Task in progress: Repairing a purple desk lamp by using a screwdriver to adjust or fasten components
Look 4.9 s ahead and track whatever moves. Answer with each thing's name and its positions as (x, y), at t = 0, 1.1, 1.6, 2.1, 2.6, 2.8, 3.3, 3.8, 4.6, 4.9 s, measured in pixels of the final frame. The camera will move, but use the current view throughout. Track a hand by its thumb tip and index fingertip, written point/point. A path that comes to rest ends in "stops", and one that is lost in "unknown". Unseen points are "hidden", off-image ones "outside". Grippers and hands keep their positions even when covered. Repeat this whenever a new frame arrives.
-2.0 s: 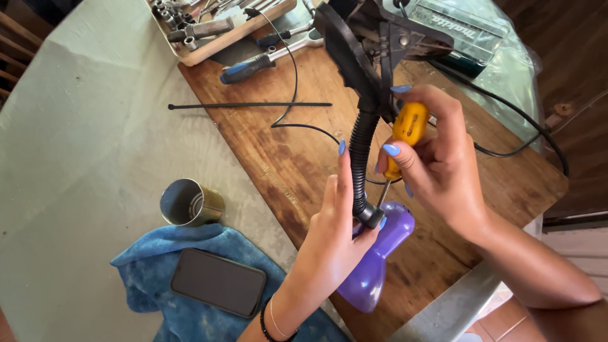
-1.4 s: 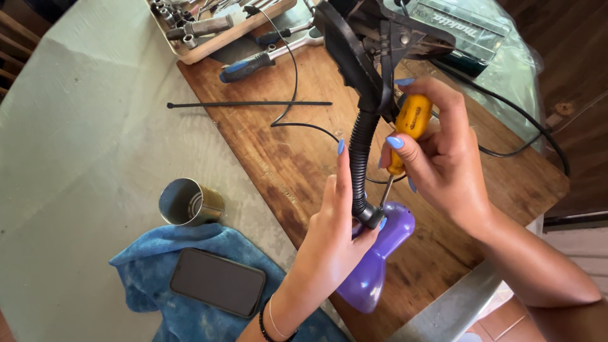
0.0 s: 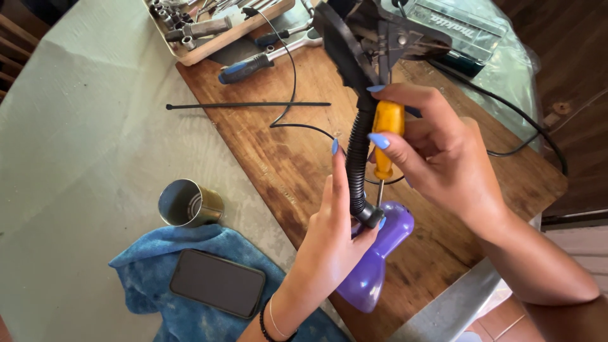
purple clip-on desk lamp with black gooseneck: (355, 176) (361, 145) (397, 201) (390, 249) (384, 253) (373, 257) (369, 248) (369, 235) stops
yellow-handled screwdriver: (386, 150) (390, 159) (425, 234) (432, 214) (437, 200) (439, 196) (404, 202) (399, 210) stops
left hand: (379, 222)/(338, 150) (377, 207)/(354, 143) (357, 215)/(415, 194) (351, 232)/(418, 247) (368, 258)/(397, 244) (342, 277)/(334, 263) (309, 268)/(288, 232) (315, 258)/(290, 221) (311, 257)/(289, 219) (310, 256)/(289, 219)
right hand: (375, 139)/(383, 97) (388, 167)/(396, 116) (456, 246)/(478, 236) unknown

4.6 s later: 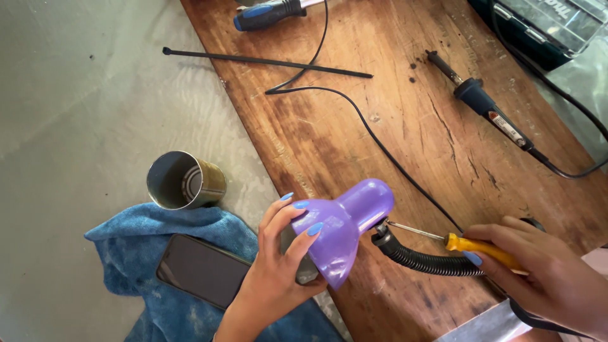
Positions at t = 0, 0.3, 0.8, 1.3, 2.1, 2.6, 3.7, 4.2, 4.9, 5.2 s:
yellow-handled screwdriver: (462, 244) (462, 243) (461, 243) (453, 242) (460, 238) (546, 212) (432, 173) stops
left hand: (332, 270)/(318, 230) (331, 269)/(317, 230) (333, 270)/(317, 229) (338, 273)/(316, 233) (337, 279)/(323, 239) (379, 247)/(388, 194) (373, 274)/(369, 219) (355, 308)/(309, 228) (370, 314)/(299, 288) (368, 339)/(351, 289)
right hand: (478, 263)/(460, 236) (480, 262)/(462, 235) (482, 260)/(461, 234) (476, 251)/(451, 241) (485, 248)/(458, 225) (556, 228)/(540, 196) (404, 237)/(402, 238) (448, 222)/(427, 216) outside/(577, 338) (483, 323)/(478, 315)

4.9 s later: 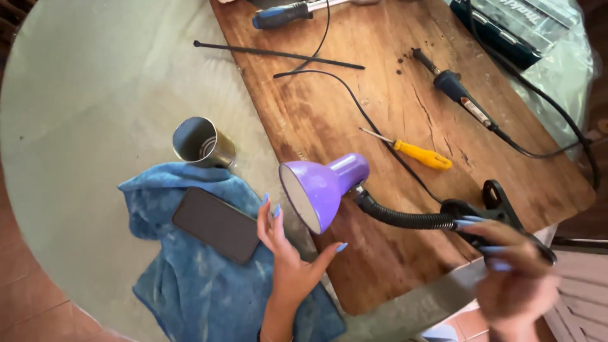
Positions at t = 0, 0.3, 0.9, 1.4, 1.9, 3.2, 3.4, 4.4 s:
purple clip-on desk lamp with black gooseneck: (389, 217) (389, 217) (407, 224) (412, 220) (390, 205) (428, 179) (440, 156) (408, 148)
left hand: (338, 246)/(280, 211) (333, 258)/(318, 209) (342, 248)/(364, 197) (326, 199)/(350, 173) (316, 171)/(330, 155) (374, 194)/(364, 157) (379, 184)/(363, 136) (369, 182)/(352, 145)
right hand: (504, 269)/(497, 257) (421, 241)/(418, 236) (430, 225)/(438, 219) (423, 249)/(435, 230) (402, 186)/(410, 180) (397, 187)/(414, 194) (407, 188)/(418, 169) (454, 95)/(453, 98)

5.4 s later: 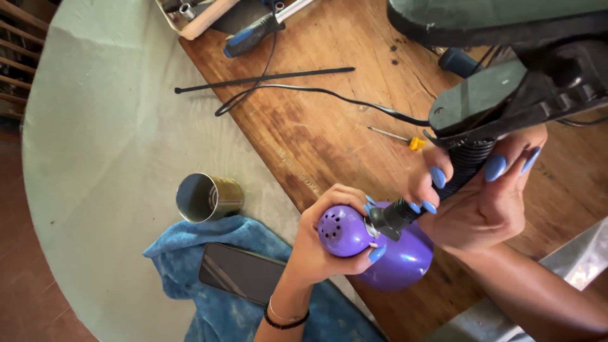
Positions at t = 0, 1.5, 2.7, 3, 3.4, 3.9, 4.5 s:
purple clip-on desk lamp with black gooseneck: (427, 195) (393, 185) (385, 166) (391, 160) (335, 35) (237, 27) (230, 28)
left hand: (377, 250)/(364, 214) (364, 236)/(326, 211) (367, 224)/(333, 219) (366, 218)/(337, 207) (321, 169)/(244, 144) (251, 150)/(178, 132) (245, 150)/(175, 135)
right hand: (519, 155)/(496, 179) (410, 292)/(416, 280) (384, 232)/(382, 223) (376, 219)/(369, 206) (358, 120)/(368, 106) (275, 99)/(255, 90) (272, 119)/(258, 124)

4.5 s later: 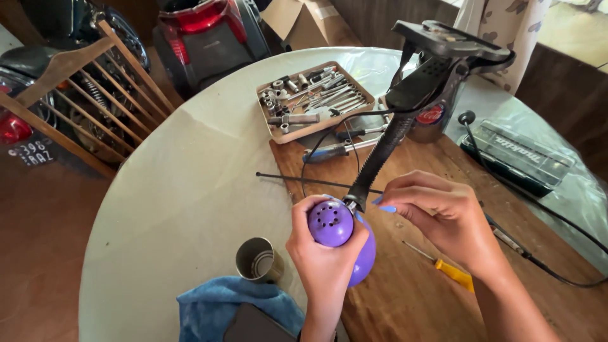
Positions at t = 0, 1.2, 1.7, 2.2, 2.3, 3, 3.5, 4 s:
purple clip-on desk lamp with black gooseneck: (374, 161) (368, 163) (378, 184) (398, 290) (405, 296) (420, 317) (410, 316) (414, 321)
left hand: (357, 221)/(325, 201) (351, 222)/(320, 203) (363, 238)/(331, 217) outside/(349, 327) outside/(354, 336) outside outside outside
right hand: (390, 207)/(380, 208) (387, 216)/(384, 214) (384, 233)/(381, 230) outside outside outside outside outside

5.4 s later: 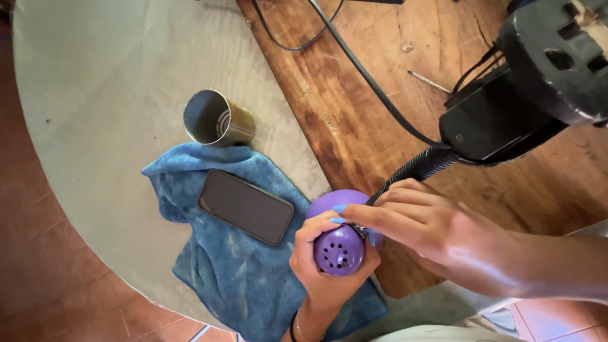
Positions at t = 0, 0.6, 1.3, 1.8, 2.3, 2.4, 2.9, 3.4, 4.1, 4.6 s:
purple clip-on desk lamp with black gooseneck: (404, 176) (437, 172) (453, 78) (472, 124) (473, 148) (470, 144) (437, 161) (416, 166) (404, 167) (408, 179)
left hand: (371, 241)/(335, 224) (390, 239)/(353, 215) (428, 151)/(421, 159) (451, 212)/(462, 182) (447, 204)/(446, 108) (454, 207)/(445, 112) (460, 222)/(430, 163) (454, 220)/(421, 180) (433, 219)/(444, 189) (434, 239)/(480, 235)
right hand: (385, 230)/(345, 210) (480, 227)/(473, 213) (594, 78)/(543, 99) outside/(558, 151) (587, 146)/(528, 157) (553, 136)/(493, 153) (542, 240)/(494, 230) (527, 216)/(509, 219) (528, 224)/(516, 225) (541, 234)/(523, 233)

